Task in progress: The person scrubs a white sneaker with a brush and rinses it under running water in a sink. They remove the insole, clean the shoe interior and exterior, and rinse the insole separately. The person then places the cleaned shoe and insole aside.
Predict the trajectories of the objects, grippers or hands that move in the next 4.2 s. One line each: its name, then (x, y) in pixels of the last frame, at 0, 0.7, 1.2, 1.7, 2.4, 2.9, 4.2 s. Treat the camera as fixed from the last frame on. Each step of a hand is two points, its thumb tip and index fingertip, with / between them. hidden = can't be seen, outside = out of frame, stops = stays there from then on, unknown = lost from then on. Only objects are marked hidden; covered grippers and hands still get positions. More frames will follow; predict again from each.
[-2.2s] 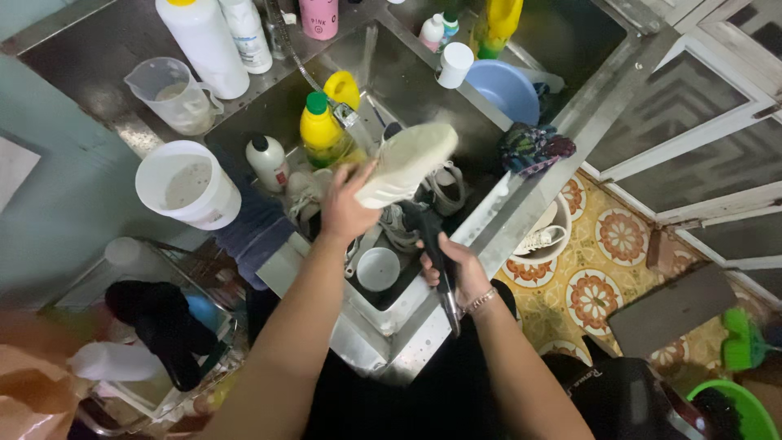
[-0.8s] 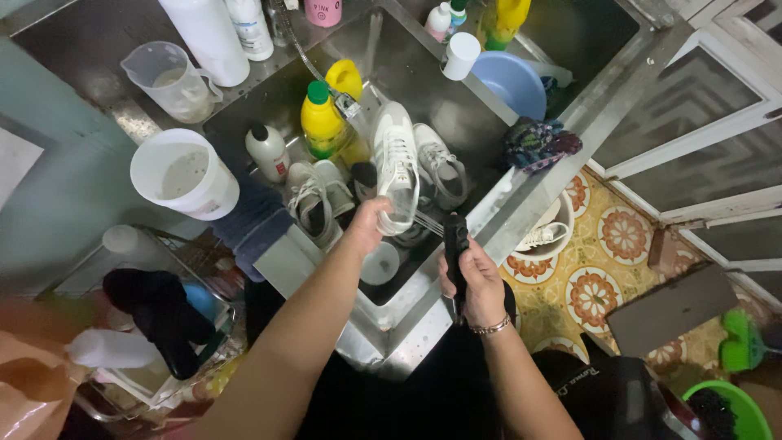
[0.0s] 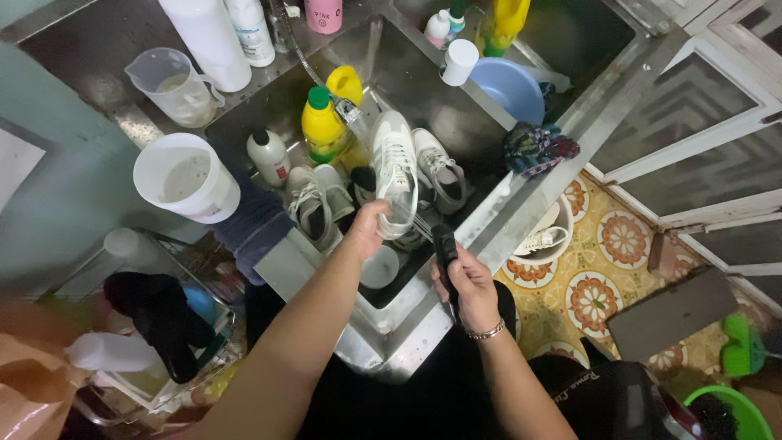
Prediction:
white sneaker: (395, 174) (393, 175) (396, 169) (405, 165) (407, 165) (407, 166) (405, 191)
black spray nozzle with hose: (446, 259) (443, 260) (445, 259) (443, 258) (443, 257) (442, 256) (468, 237)
left hand: (386, 206)/(397, 202) (385, 209)/(395, 204) (386, 207)/(412, 194) (390, 202)/(419, 188) (394, 200)/(415, 194) (391, 203)/(407, 198) (399, 213)/(407, 205)
right hand: (455, 262)/(437, 235) (452, 265)/(437, 237) (455, 266)/(437, 239) (453, 266)/(439, 235) (450, 265)/(438, 233) (450, 261)/(440, 231) (477, 238)/(462, 215)

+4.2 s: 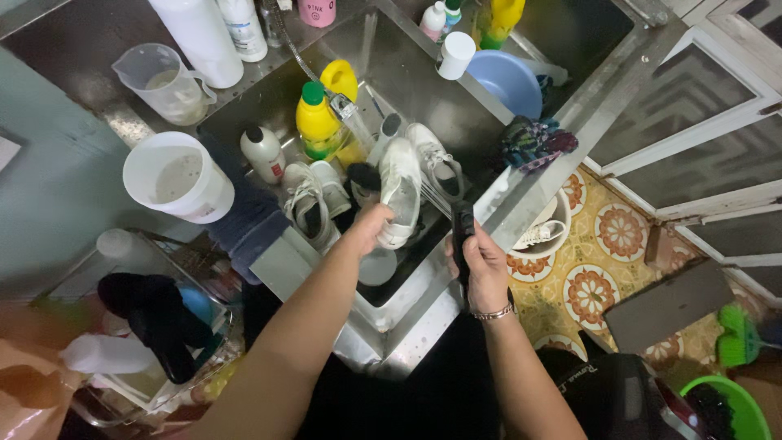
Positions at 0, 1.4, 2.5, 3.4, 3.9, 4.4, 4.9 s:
white sneaker: (400, 191) (403, 181) (457, 171) (426, 195) (419, 204) (415, 216) (396, 236)
black spray nozzle with hose: (462, 237) (461, 238) (413, 237) (451, 234) (451, 241) (448, 243) (530, 252)
left hand: (394, 213)/(401, 205) (392, 215)/(399, 192) (405, 165)/(434, 145) (385, 226)/(380, 225) (400, 231)/(408, 220) (402, 238)/(414, 237) (392, 257)/(391, 243)
right hand: (472, 239)/(456, 216) (471, 239)/(455, 216) (395, 210)/(388, 217) (445, 214)/(439, 204) (447, 217)/(436, 214) (445, 226)/(432, 225) (513, 242)/(513, 247)

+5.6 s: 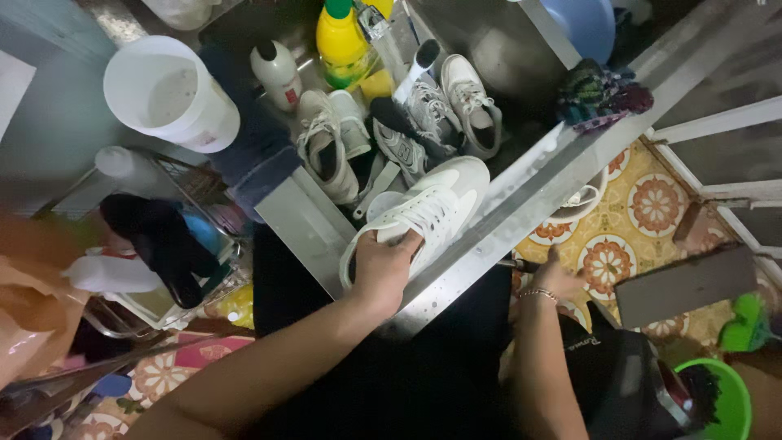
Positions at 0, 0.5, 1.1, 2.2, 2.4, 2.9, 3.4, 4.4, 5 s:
white sneaker: (422, 216) (413, 210) (416, 225) (433, 229) (432, 225) (432, 224) (394, 214) (317, 191) (321, 180)
white scrub brush: (378, 187) (378, 187) (378, 187) (378, 187) (378, 187) (378, 187) (378, 187) (378, 187) (390, 168)
left hand: (418, 228)/(412, 216) (411, 223)/(418, 218) (423, 249)/(439, 241) (431, 239)/(441, 245) (425, 234)/(435, 233) (429, 226)/(435, 219) (397, 223)/(404, 220) (312, 225)/(320, 213) (323, 225)/(299, 189)
right hand: (554, 247)/(583, 266) (422, 246)/(421, 231) (430, 264)/(439, 240) (488, 257)/(469, 271) (463, 258)/(480, 264) (462, 251)/(475, 231) (421, 243)/(416, 233) (414, 76)/(404, 87) (361, 189)/(375, 194)

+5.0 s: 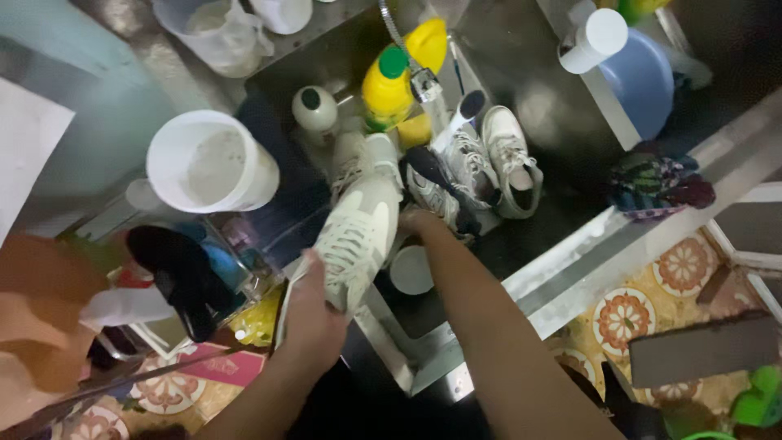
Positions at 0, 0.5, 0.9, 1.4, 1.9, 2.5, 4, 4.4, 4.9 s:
white sneaker: (351, 244) (352, 245) (353, 246) (370, 277) (413, 298) (426, 293) (424, 305) (430, 308) (429, 314)
white scrub brush: (418, 218) (432, 205) (438, 235) (451, 294) (438, 343) (438, 340) (486, 311) (424, 361) (467, 340)
left hand: (350, 294)/(328, 253) (336, 283)/(344, 253) (346, 257)/(361, 240) (368, 284)/(378, 259) (431, 308)/(438, 292) (427, 308)/(437, 292) (425, 319)/(431, 303) (434, 329)/(440, 309) (440, 332)/(445, 324)
right hand: (382, 229)/(395, 236) (418, 191)/(416, 203) (445, 275)/(449, 265) (457, 312)/(463, 269) (444, 352)/(448, 346) (457, 348)/(451, 335) (483, 324)/(485, 298) (454, 369)/(435, 346) (465, 349)/(454, 328)

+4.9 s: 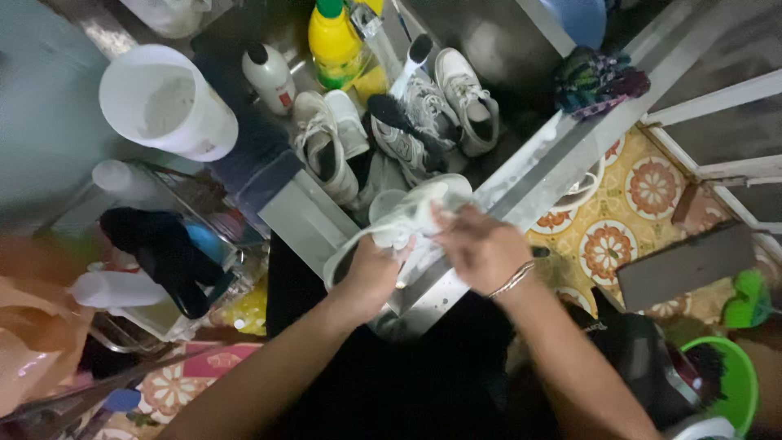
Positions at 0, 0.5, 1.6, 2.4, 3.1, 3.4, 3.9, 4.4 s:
white sneaker: (403, 229) (404, 231) (400, 227) (396, 227) (405, 158) (407, 154) (407, 120) (408, 137)
black spray nozzle with hose: (538, 252) (538, 252) (538, 252) (538, 252) (534, 260) (589, 248) (446, 242) (437, 249)
white scrub brush: (428, 216) (434, 210) (443, 202) (448, 196) hidden hidden hidden hidden
left hand: (415, 242)/(420, 236) (412, 251)/(426, 228) (401, 255)/(409, 234) (394, 258)/(400, 234) (378, 229)/(389, 217) (389, 201)/(382, 189) (407, 144)/(409, 124) (408, 140)/(412, 123)
right hand: (436, 245)/(422, 224) (436, 245)/(431, 214) (441, 234)/(443, 220) (451, 225)/(443, 214) (552, 247)/(533, 248) (622, 246)/(583, 229) (449, 256)/(439, 256) (434, 259)/(434, 264)

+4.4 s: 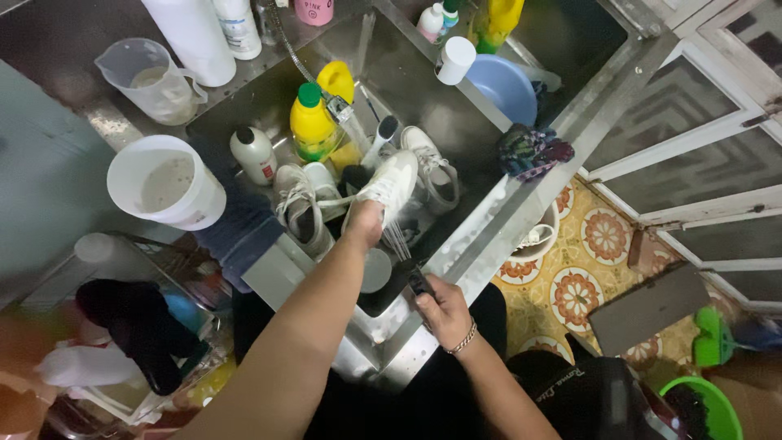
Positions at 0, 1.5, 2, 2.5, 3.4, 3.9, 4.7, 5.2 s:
left hand: (386, 194)/(388, 180) (372, 192)/(385, 186) (372, 192)/(385, 185) (370, 188)/(385, 181) (382, 197)/(385, 190) stops

